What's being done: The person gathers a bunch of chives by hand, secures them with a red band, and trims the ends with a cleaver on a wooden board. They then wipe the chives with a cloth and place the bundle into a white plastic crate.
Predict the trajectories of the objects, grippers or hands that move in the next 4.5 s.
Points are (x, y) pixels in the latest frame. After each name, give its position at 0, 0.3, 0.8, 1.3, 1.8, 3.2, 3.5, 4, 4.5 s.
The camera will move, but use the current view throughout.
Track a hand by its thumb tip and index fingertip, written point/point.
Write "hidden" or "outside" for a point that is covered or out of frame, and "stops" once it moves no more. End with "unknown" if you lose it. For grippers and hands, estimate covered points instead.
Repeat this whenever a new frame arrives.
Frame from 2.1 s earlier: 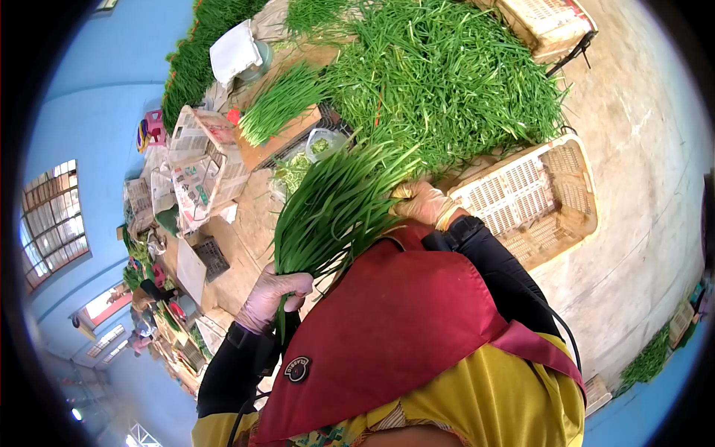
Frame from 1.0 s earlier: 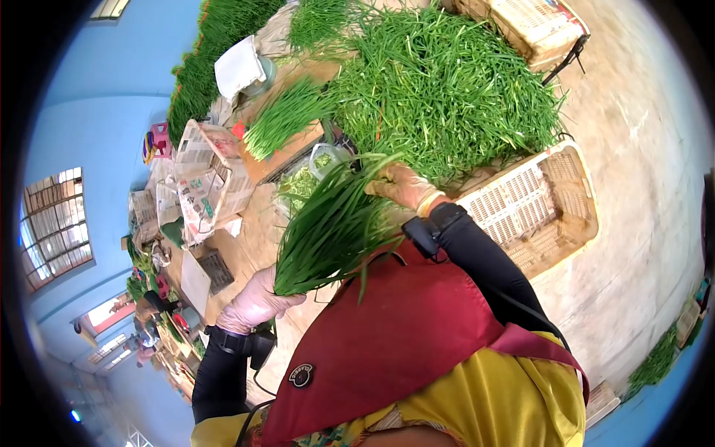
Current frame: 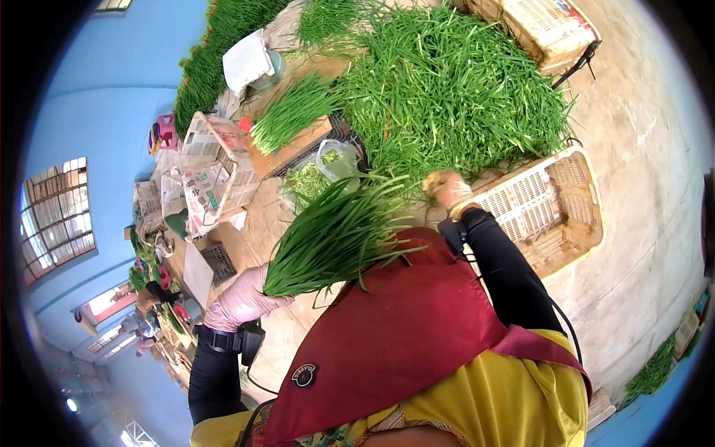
bunch of green chives: (333, 235) (326, 231) (314, 227) (296, 227) (280, 236) (194, 249) (180, 273) (201, 251) (237, 163)
left hand: (293, 300)/(291, 282) (283, 293)/(284, 269) (245, 254)/(272, 227) (228, 235)/(263, 212) (213, 240)/(243, 224) (151, 287)/(148, 266) (145, 298)/(144, 285) (167, 267)/(168, 252) (206, 195)/(203, 190)
right hand: (428, 182)/(425, 180) (449, 158)/(448, 146) (403, 213)/(398, 205) (410, 230)/(404, 223) (330, 177)/(345, 125) (276, 248)/(281, 220) (374, 236)/(378, 215) (442, 245)/(447, 236) (502, 176)/(502, 176)

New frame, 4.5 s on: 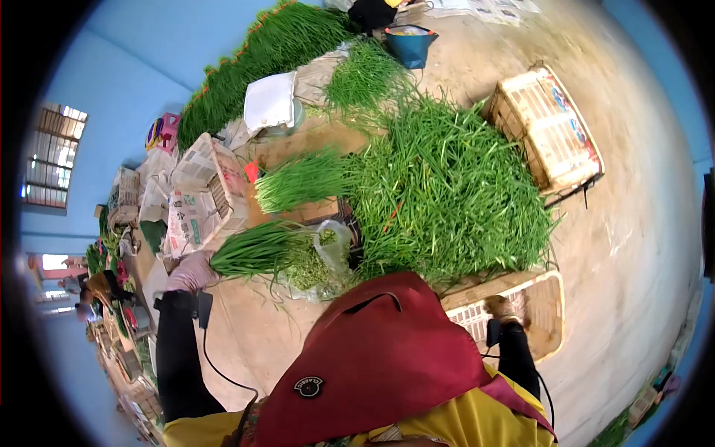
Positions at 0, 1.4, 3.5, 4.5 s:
bunch of green chives: (259, 249) (267, 73) hidden (326, 73)
left hand: (222, 273)/(217, 264) (244, 87)/(242, 89) (268, 98)/(275, 106) (316, 48)/(321, 49)
right hand: (486, 300)/(486, 299) (480, 75)/(478, 77) (196, 112)/(197, 113) (252, 130)/(258, 133)

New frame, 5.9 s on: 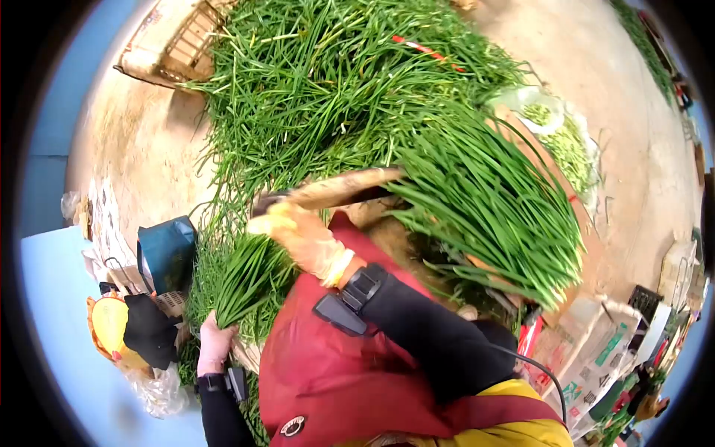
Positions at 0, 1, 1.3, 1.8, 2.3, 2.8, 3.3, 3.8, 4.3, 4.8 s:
bunch of green chives: (248, 277) (184, 398) outside (324, 403) (314, 406) (300, 400) (305, 387) (307, 396) (304, 390) (306, 409)
dark plaid cloth with tan patch: (333, 190) outside (517, 412) stops
left hand: (237, 326)/(232, 310) (136, 411)/(128, 397) outside (272, 439)/(271, 427) (265, 434)/(263, 420) (258, 431)/(256, 419) (259, 426)/(257, 413) (260, 424)/(259, 412) (256, 426)/(254, 416) (258, 427)/(255, 417)
right hand: (275, 225)/(263, 220) outside (559, 410)/(565, 403) (468, 444)/(464, 437) (402, 398)/(396, 384) (375, 404)/(374, 394) (440, 390)/(440, 373) (362, 391)/(354, 375) (452, 385)/(447, 374) (378, 396)/(383, 379)

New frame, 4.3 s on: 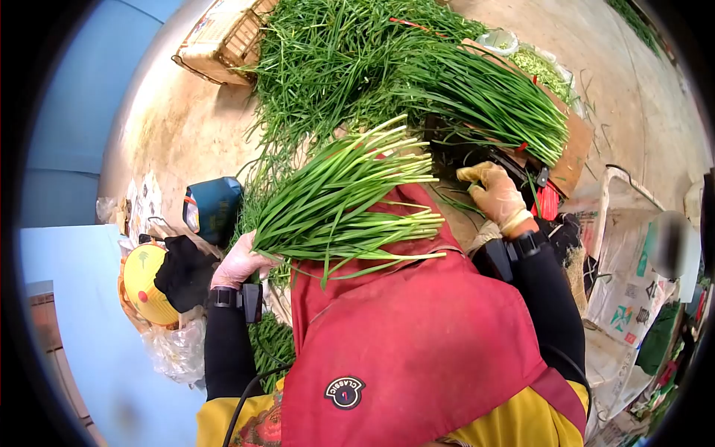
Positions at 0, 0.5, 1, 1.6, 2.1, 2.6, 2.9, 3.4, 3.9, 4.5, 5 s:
bunch of green chives: (335, 201) (335, 203) (334, 208) (339, 211) stops
left hand: (278, 258)/(279, 245) (280, 257)/(280, 245) (281, 260)/(280, 249) (287, 270)/(287, 254) (285, 271)/(285, 255) (284, 273)/(284, 257) (284, 272)/(285, 257) (286, 273)/(286, 257) (290, 278)/(290, 263) (294, 276)/(294, 262) (288, 276)/(286, 261)
right hand: (470, 183)/(462, 174) (401, 170)/(404, 165) (419, 165)/(428, 167) (420, 225)/(408, 204) (477, 207)/(478, 189) (416, 218)/(407, 209) (451, 194)/(455, 195) (419, 193)/(419, 189) (458, 214)/(454, 200) (476, 198)/(473, 196) (435, 167)/(434, 170)

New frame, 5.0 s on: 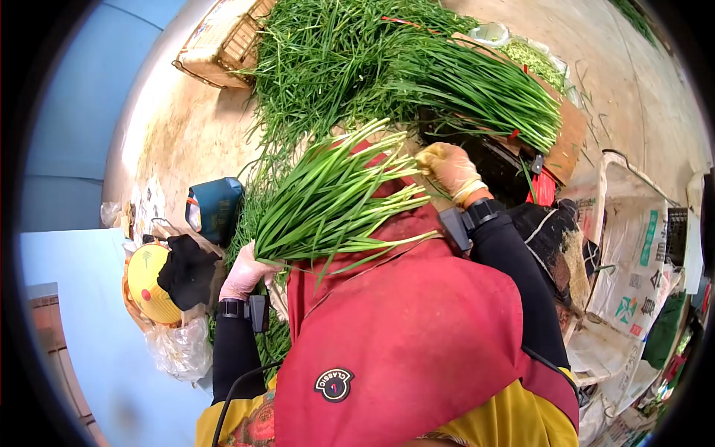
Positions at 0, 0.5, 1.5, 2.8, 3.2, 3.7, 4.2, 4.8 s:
bunch of green chives: (331, 203) (330, 202) (325, 208) (381, 121) (371, 205) (357, 208) (347, 218) (345, 220)
left hand: (281, 264)/(279, 250) (280, 263)/(279, 248) (268, 261)/(267, 248) (252, 150)/(313, 97) (275, 268)/(322, 239) (273, 264)/(304, 245) (269, 265)/(296, 250) (270, 263)/(299, 248)
right hand: (424, 155)/(424, 158) (415, 147)/(413, 128) (422, 152)/(421, 152) (478, 144)/(469, 142) (470, 148)/(461, 145) (448, 177)/(448, 177) (428, 161)/(430, 159) (395, 161)/(388, 151)

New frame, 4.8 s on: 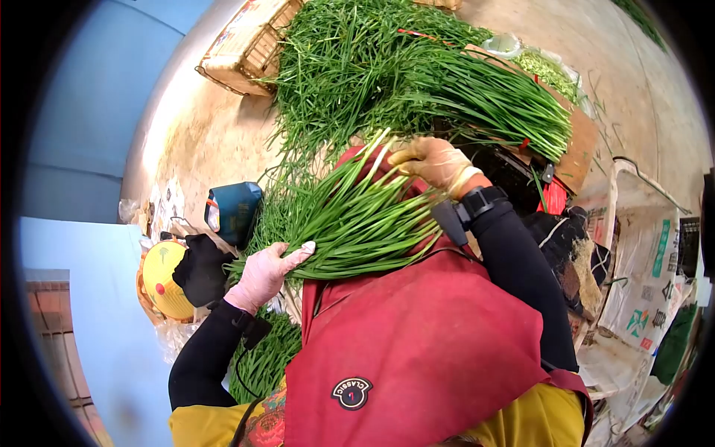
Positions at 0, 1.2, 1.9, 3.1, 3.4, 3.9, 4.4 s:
bunch of green chives: (357, 221) (364, 224) (358, 227) (385, 222) (369, 227) (402, 219) (398, 216)
left hand: (284, 260)/(312, 247) (288, 265)/(317, 250) (297, 316)/(310, 271) (382, 212)/(386, 189) (390, 171)/(405, 154) (404, 189)/(427, 204) (415, 200)/(433, 210)
right hand: (406, 167)/(400, 158) (479, 201)/(476, 195) (427, 201)/(411, 192) (409, 173)/(397, 161) (410, 175)/(401, 155) (459, 121)/(422, 128) (446, 200)/(425, 171)

